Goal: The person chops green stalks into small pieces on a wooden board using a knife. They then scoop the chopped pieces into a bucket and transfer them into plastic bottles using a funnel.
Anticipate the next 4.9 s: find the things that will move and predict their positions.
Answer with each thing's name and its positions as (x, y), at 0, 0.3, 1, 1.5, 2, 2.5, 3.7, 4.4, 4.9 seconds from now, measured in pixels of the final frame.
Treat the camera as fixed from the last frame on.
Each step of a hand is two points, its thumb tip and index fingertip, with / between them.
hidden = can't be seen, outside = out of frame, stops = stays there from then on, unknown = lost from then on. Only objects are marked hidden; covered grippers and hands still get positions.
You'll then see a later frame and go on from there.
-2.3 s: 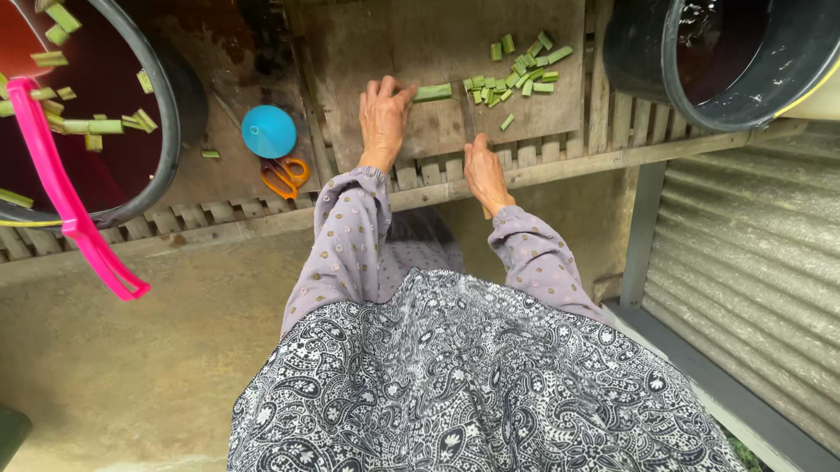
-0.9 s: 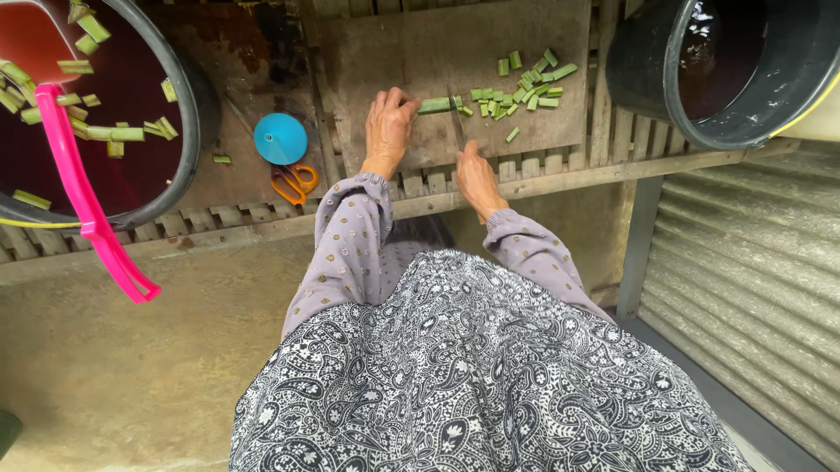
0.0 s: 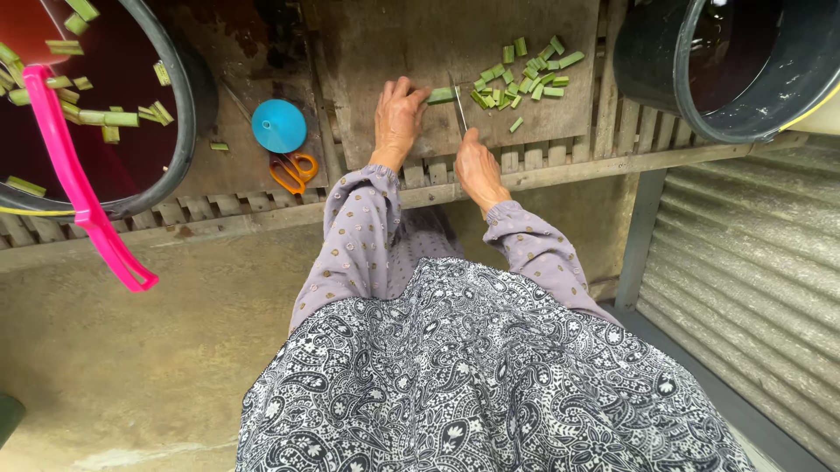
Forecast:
knife with wooden handle: (465, 128) (465, 132) (455, 132) (467, 136) (457, 135) (454, 130) (452, 135) (445, 134) (452, 126)
right hand: (466, 147)/(471, 145) (466, 158)/(471, 147) (457, 151)/(462, 145) (465, 148)/(473, 150) (461, 156)/(464, 148) (457, 151)/(462, 146) (456, 150)/(459, 147) (449, 158)/(454, 149) (448, 137)/(458, 135)

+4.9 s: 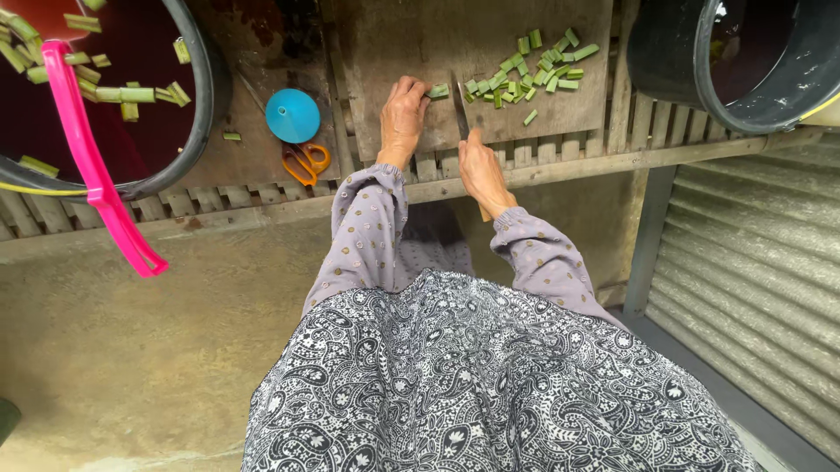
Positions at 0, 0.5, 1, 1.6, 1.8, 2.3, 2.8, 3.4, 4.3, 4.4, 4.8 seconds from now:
knife with wooden handle: (465, 128) (456, 132) (447, 133) (495, 128) (581, 100) (531, 103) (591, 91) (572, 79) (584, 97) stops
green stalk: (437, 92) (431, 96) (435, 100) (427, 106) (422, 112) hidden hidden hidden hidden hidden hidden
bunch of chopped green stalk pieces: (530, 73) (530, 73) (530, 73) (530, 73) (530, 73) (513, 87) (495, 90) (495, 90) (501, 106) (504, 99) (536, 97)
left hand: (426, 101)/(429, 88) (424, 104)/(425, 93) (427, 109)/(429, 99) (424, 122)/(426, 94) (424, 129)/(420, 93) (429, 120)/(428, 99) (428, 116)/(429, 98) (431, 117)/(430, 101) (436, 116)/(434, 98) (434, 113)/(429, 93) (477, 90)/(490, 87)
right hand: (461, 139)/(470, 138) (461, 148)/(465, 148) (450, 157)/(454, 149) (492, 147)/(499, 139) (565, 116)/(574, 104) (523, 122)/(530, 102) (581, 107)/(590, 83) (563, 94)/(578, 67) (467, 105)/(478, 84) (480, 99)/(486, 84) (525, 89)/(532, 77)

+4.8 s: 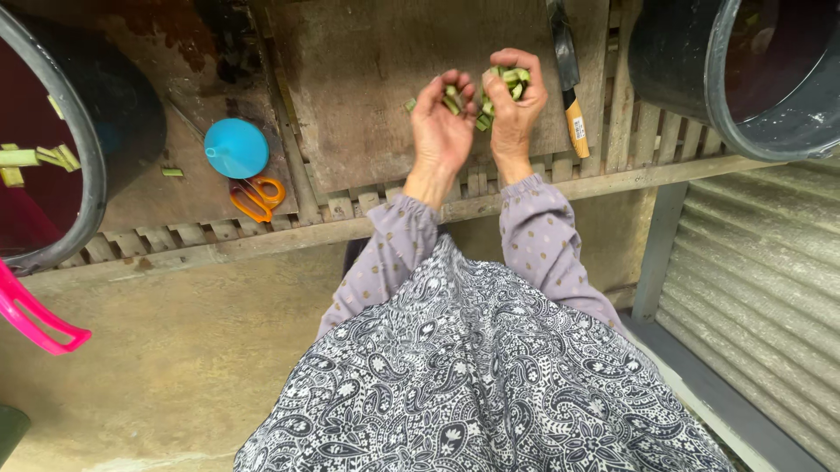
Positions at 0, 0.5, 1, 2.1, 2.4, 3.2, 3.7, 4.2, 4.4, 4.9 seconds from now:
bunch of chopped green stalk pieces: (499, 89) (468, 108) (443, 111) (353, 184) (362, 177) (295, 175) (48, 95) (11, 102) stops
left hand: (437, 80)/(452, 74) (452, 77)/(469, 58) (421, 84)/(429, 77) (326, 159)/(332, 154) (339, 152)/(346, 147) (276, 139)/(283, 129) (7, 84)/(9, 33) (182, 162)/(138, 137) (348, 220)/(342, 203) (406, 274)/(403, 257)
right hand: (487, 78)/(495, 65) (491, 96)/(478, 74) (543, 97)/(529, 66) (400, 126)/(421, 130) (456, 65)/(461, 90) (361, 74)/(363, 103) outside (355, 72)/(351, 56) (449, 90)/(467, 63) (446, 106)/(442, 96)

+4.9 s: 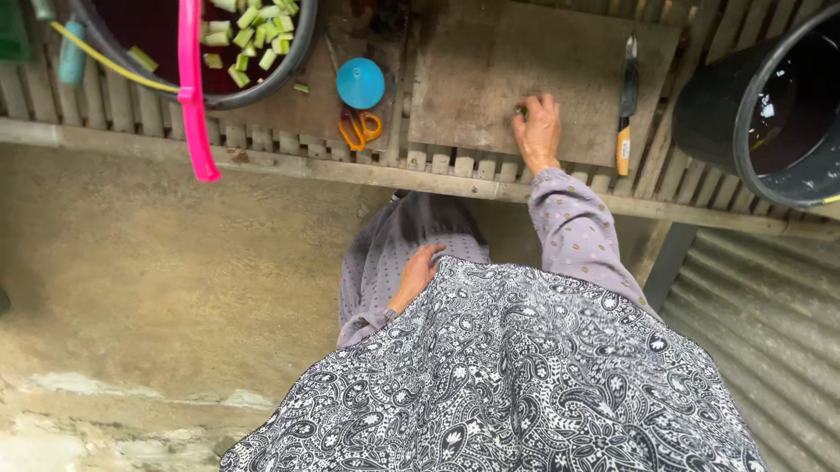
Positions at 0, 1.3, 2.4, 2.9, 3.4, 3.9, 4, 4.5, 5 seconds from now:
white ladle with pink handle: (190, 66) outside outside outside outside outside outside outside outside
left hand: (443, 262)/(443, 245) (239, 227)/(233, 209) outside outside outside outside outside outside outside
right hand: (521, 113)/(521, 102) outside outside outside outside (388, 4)/outside (385, 6)/outside outside outside

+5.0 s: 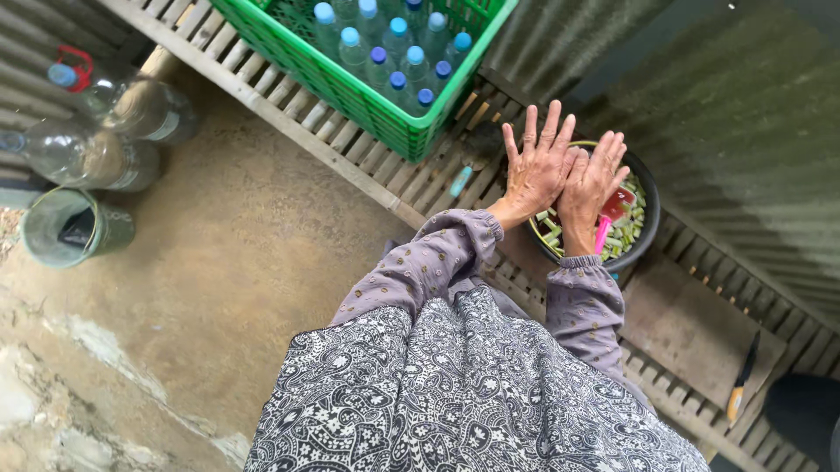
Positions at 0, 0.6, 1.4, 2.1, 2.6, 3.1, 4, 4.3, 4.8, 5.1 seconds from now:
clear plastic bottle: hidden hidden (334, 14) outside (450, 61) (578, 237) (541, 296) (539, 258) (525, 281) (538, 276)
light blue bottle cap: hidden hidden (319, 1) outside (466, 15) (626, 234) (644, 295) (623, 275) (617, 289) (629, 297)
left hand: (574, 156)/(570, 119) (420, 37)/outside outside (333, 11)/outside (482, 102)/(456, 0) (584, 265)/(606, 201) (571, 320)/(594, 282) (568, 290)/(594, 245) (554, 308)/(570, 274) (555, 303)/(578, 263)
right hand: (583, 153)/(611, 131) (433, 41)/(453, 9) (322, 16)/outside outside (446, 18)/(484, 12) (628, 214)/(632, 210) (618, 264)/(618, 268) (627, 256)/(622, 256) (598, 266)/(597, 277) (595, 275)/(594, 266)

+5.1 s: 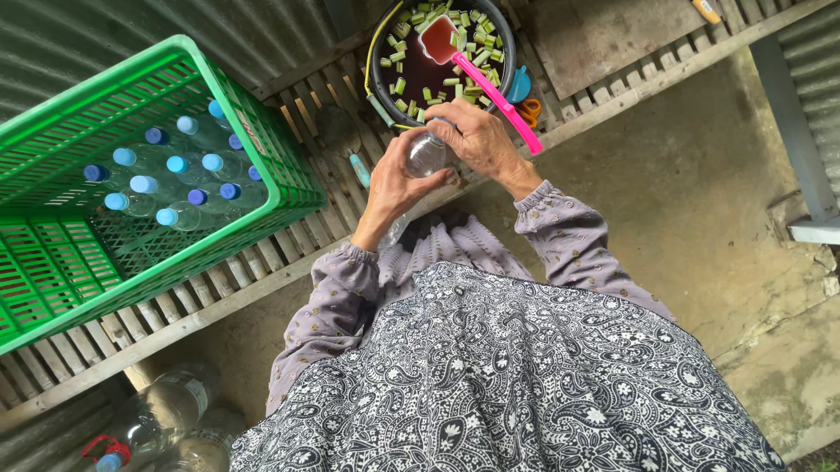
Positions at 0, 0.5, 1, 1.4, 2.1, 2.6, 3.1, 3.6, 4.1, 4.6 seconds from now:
blue plastic funnel: (520, 87) (520, 87) (520, 87) (520, 87) (520, 87) (543, 44) (467, 72) outside (393, 36) (389, 74)
clear plastic bottle: (415, 177) (440, 144) (460, 129) (466, 115) (474, 118) (487, 133) (471, 149) (402, 126) (410, 113) (416, 134)
light blue bottle cap: (460, 116) (496, 94) (530, 12) (502, 46) (501, 42) (501, 42) hidden hidden hidden hidden
left hand: (449, 175)/(424, 129) (487, 142)/(467, 90) (475, 118)/(445, 89) (468, 108)/(445, 97) (465, 113)/(442, 101) (475, 117)/(461, 104) (472, 121)/(466, 104) (425, 97)/(406, 86) (432, 86)/(408, 79) (424, 88)/(409, 76)
right hand: (433, 128)/(433, 117) (485, 84)/(489, 95) (529, 22)/(526, 13) (500, 66)/(500, 47) (513, 60)/(512, 55) (549, 46)/(552, 39) (490, 79)/(484, 53) (437, 13)/outside (408, 58)/(420, 44) (404, 111)/(411, 91)

